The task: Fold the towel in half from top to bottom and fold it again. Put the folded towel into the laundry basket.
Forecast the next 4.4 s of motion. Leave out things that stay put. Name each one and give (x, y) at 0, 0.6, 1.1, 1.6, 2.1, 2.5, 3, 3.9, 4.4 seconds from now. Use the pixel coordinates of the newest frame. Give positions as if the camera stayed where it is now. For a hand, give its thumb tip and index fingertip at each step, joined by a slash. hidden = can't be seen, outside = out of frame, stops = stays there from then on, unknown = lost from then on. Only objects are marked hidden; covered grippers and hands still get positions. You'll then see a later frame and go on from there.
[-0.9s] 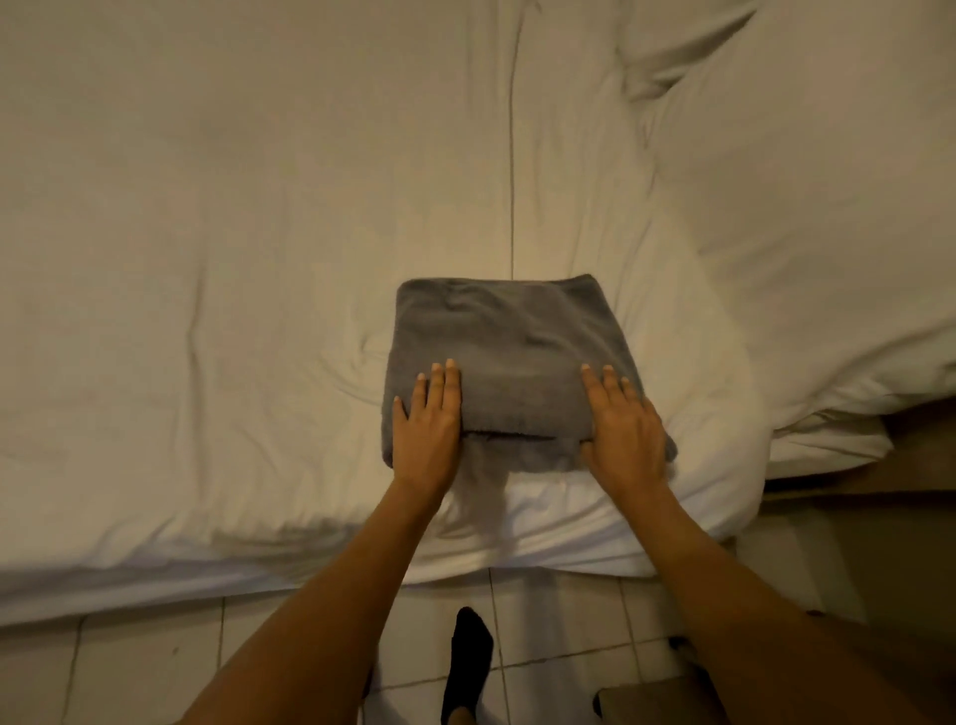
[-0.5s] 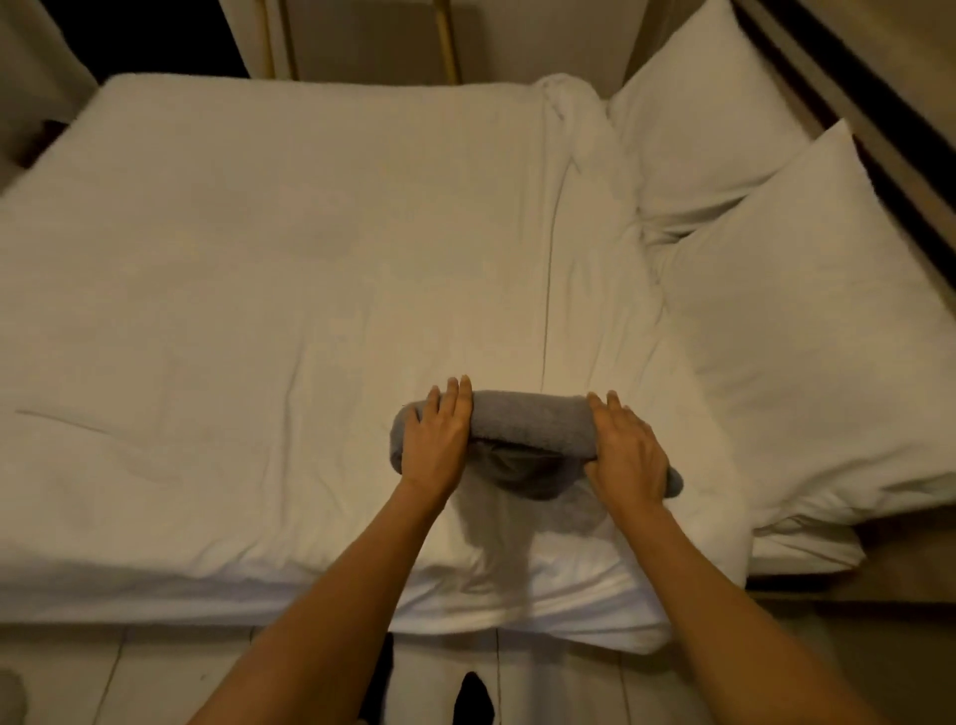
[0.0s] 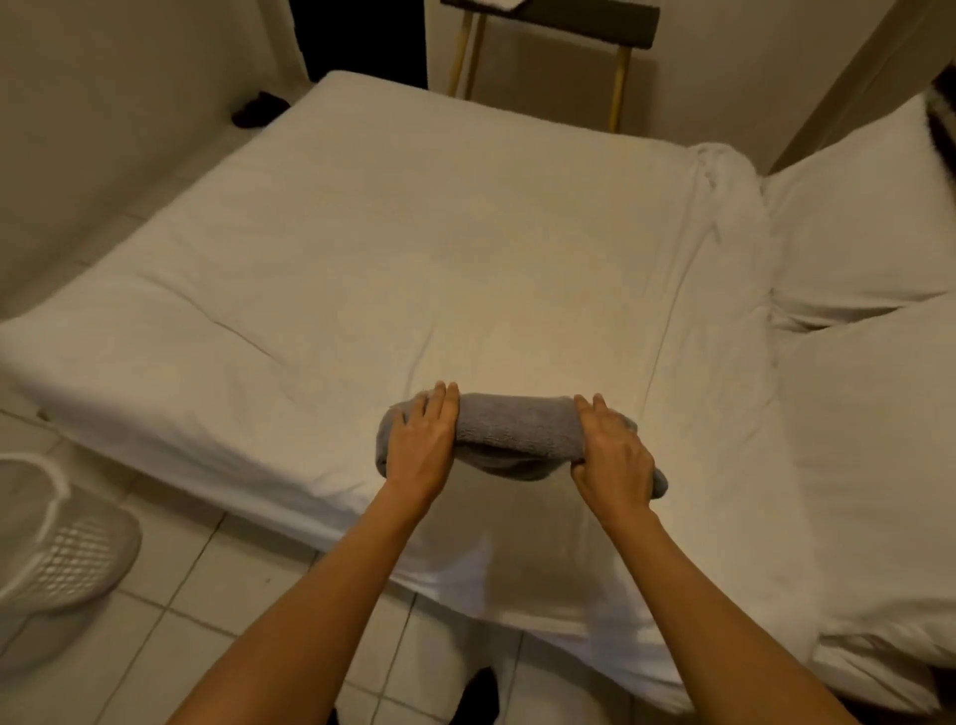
gray folded towel: (517, 432) (216, 453) outside outside outside outside outside outside outside
left hand: (437, 424)/(446, 376) (127, 484)/(112, 419) outside outside outside outside outside outside outside
right hand: (587, 457)/(584, 399) (282, 448)/(278, 389) outside outside outside outside outside outside outside

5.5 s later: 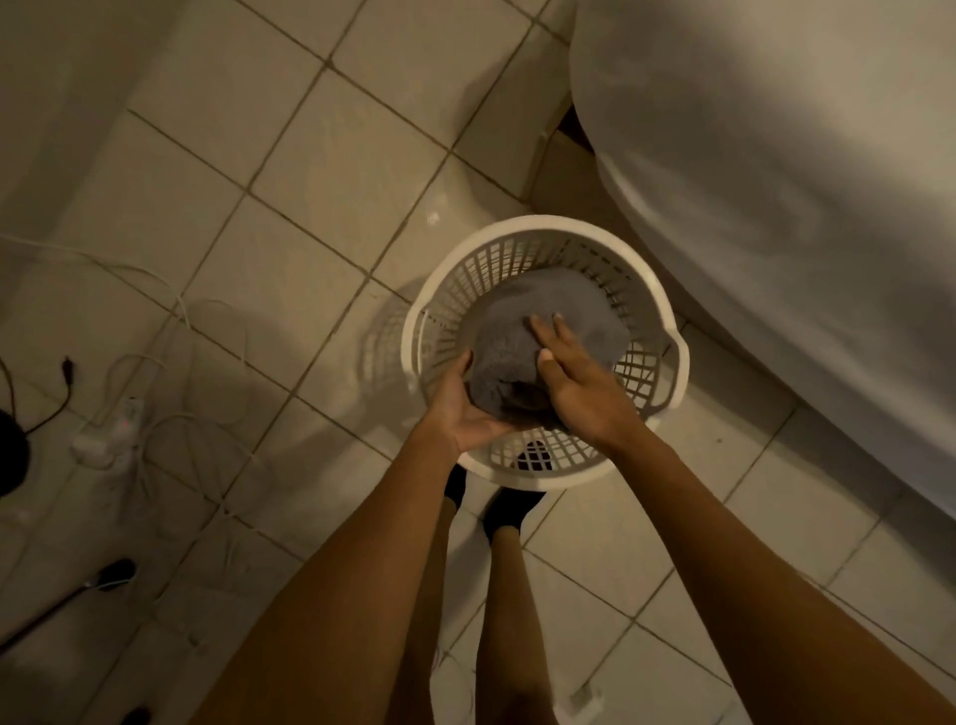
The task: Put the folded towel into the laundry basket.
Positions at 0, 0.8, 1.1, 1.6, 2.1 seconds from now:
gray folded towel: (535, 338) (524, 364) stops
left hand: (481, 350)/(525, 368) (495, 397)/(511, 399) (477, 384)/(475, 401) (516, 384)/(498, 362) (528, 407)/(535, 372)
right hand: (542, 347)/(533, 311) (527, 387)/(527, 360) (519, 402)/(521, 374) (540, 420)/(550, 397) (534, 429)/(546, 397)

